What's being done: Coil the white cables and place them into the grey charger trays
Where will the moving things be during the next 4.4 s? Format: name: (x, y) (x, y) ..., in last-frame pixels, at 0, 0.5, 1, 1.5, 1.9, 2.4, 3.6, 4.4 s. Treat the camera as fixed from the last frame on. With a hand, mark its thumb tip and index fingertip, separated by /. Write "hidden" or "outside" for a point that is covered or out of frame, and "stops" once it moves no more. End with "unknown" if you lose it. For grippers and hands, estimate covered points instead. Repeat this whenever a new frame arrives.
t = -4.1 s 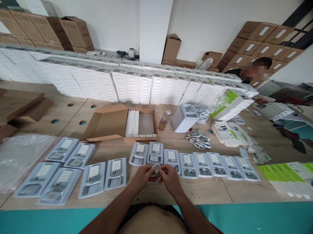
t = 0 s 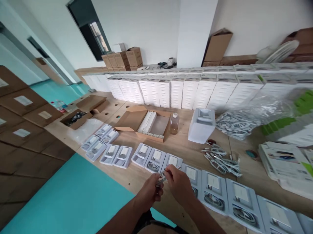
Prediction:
white coiled cable: (161, 180) (137, 158) (132, 158) (133, 157) (136, 159) (137, 150) (143, 156) (136, 159)
left hand: (160, 172)/(162, 178) (133, 155)/(135, 158) (130, 157)/(132, 160) (133, 157)/(134, 162) (132, 162)/(133, 164) (129, 151)/(133, 144) (136, 160)/(138, 161) (131, 161)/(132, 163)
right hand: (167, 172)/(167, 175) (139, 159)/(142, 153) (137, 159)/(137, 157) (135, 153)/(135, 157) (139, 161)/(140, 155) (143, 154)/(142, 154) (148, 158)/(150, 159) (141, 162)/(140, 164)

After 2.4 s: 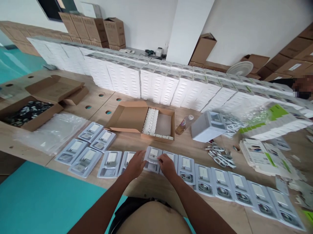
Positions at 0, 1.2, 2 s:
white coiled cable: (152, 158) (159, 163) (150, 167)
left hand: (145, 161)/(147, 152) (150, 169)/(152, 170) (146, 172)/(147, 174)
right hand: (160, 161)/(158, 161) (167, 165)/(167, 165) (155, 170)/(155, 172)

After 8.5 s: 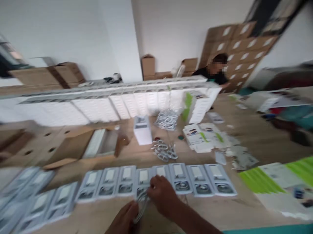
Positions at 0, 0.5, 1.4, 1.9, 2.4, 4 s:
white coiled cable: (142, 203) (100, 210) (83, 197) (77, 201) (90, 198) (37, 217)
left hand: (134, 200)/(138, 219) (96, 205)/(100, 215) (79, 191)/(88, 196) (70, 204)/(84, 191) (87, 196)/(96, 192) outside/(21, 225)
right hand: (150, 195)/(151, 195) (106, 199)/(107, 204) (86, 193)/(90, 191) (88, 192)/(88, 193) (97, 192)/(97, 195) (57, 207)/(60, 206)

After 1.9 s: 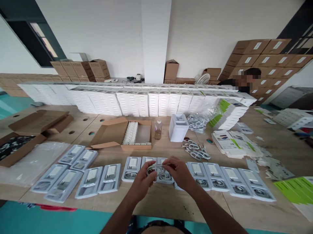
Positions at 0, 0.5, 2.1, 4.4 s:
white coiled cable: (156, 170) (158, 172) (106, 183) hidden
left hand: (157, 170)/(157, 164) (156, 170)/(159, 169) (90, 197)/(92, 186) unknown
right hand: (164, 165)/(162, 166) (165, 168)/(165, 170) (117, 178)/(117, 178) (191, 147)/(189, 150)

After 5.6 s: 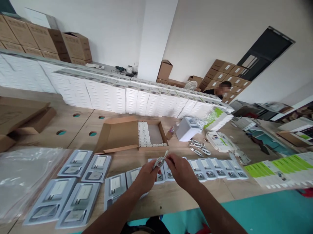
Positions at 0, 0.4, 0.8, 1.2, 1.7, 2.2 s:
white coiled cable: (159, 162) (161, 163) (166, 157) (174, 153) (175, 149) (173, 147)
left hand: (159, 165)/(161, 170) (164, 171)/(163, 171) (168, 164)/(169, 164) (174, 156)/(175, 158) (178, 148)/(175, 153) (171, 146)/(172, 148)
right hand: (167, 159)/(167, 163) (165, 158)/(163, 162) (170, 155)/(167, 159) (175, 154)/(174, 149) (185, 152)/(179, 146) (183, 145)/(179, 145)

